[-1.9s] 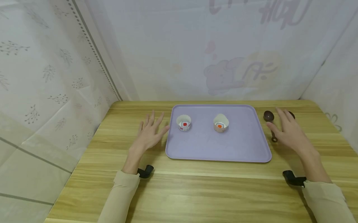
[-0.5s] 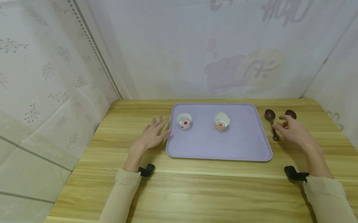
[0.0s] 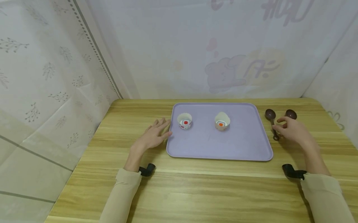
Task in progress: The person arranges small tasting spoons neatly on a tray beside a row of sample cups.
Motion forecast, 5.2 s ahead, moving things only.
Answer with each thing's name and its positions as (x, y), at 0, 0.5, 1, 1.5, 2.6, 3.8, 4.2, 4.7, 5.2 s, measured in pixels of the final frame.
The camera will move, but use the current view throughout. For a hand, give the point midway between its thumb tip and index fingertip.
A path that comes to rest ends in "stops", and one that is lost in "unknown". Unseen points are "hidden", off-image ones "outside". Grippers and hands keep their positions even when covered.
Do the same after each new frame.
brown plastic spoon: (273, 124) (273, 124) (272, 125) (272, 125) (265, 116) (238, 111) (228, 111) (218, 112) (211, 114)
right hand: (274, 123) (271, 126) (271, 129) (270, 130) (261, 121) (235, 117) (225, 118) (215, 118) (208, 119)

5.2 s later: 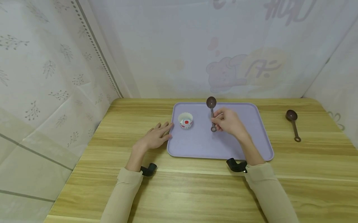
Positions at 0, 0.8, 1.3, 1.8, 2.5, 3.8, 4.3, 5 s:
brown plastic spoon: (213, 114) (205, 117) (203, 118) (200, 122) stops
right hand: (209, 119) (202, 122) (199, 123) (197, 126) (196, 128) (196, 129) (197, 129) (197, 125)

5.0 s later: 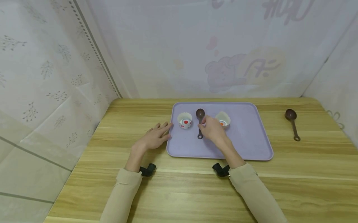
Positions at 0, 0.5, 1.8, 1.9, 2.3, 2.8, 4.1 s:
right hand: (196, 125) (196, 123) (205, 115) (206, 115) (209, 115) (216, 115) (237, 109)

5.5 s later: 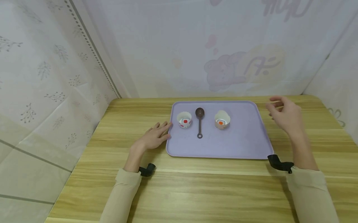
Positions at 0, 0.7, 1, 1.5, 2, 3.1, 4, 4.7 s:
right hand: (266, 101) (279, 101) (285, 103) (293, 107) (296, 110) (298, 117) (294, 124) (295, 124)

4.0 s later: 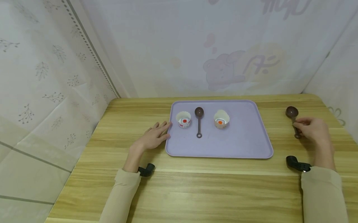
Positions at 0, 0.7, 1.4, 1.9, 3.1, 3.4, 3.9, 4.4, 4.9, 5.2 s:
brown plastic spoon: (295, 123) (295, 122) (287, 112) (279, 112) (257, 112) (253, 114) (247, 117) (244, 120) (243, 122) (242, 122)
right hand: (294, 123) (295, 123) (286, 113) (277, 112) (255, 114) (251, 116) (245, 119) (243, 122) (242, 124) (241, 125)

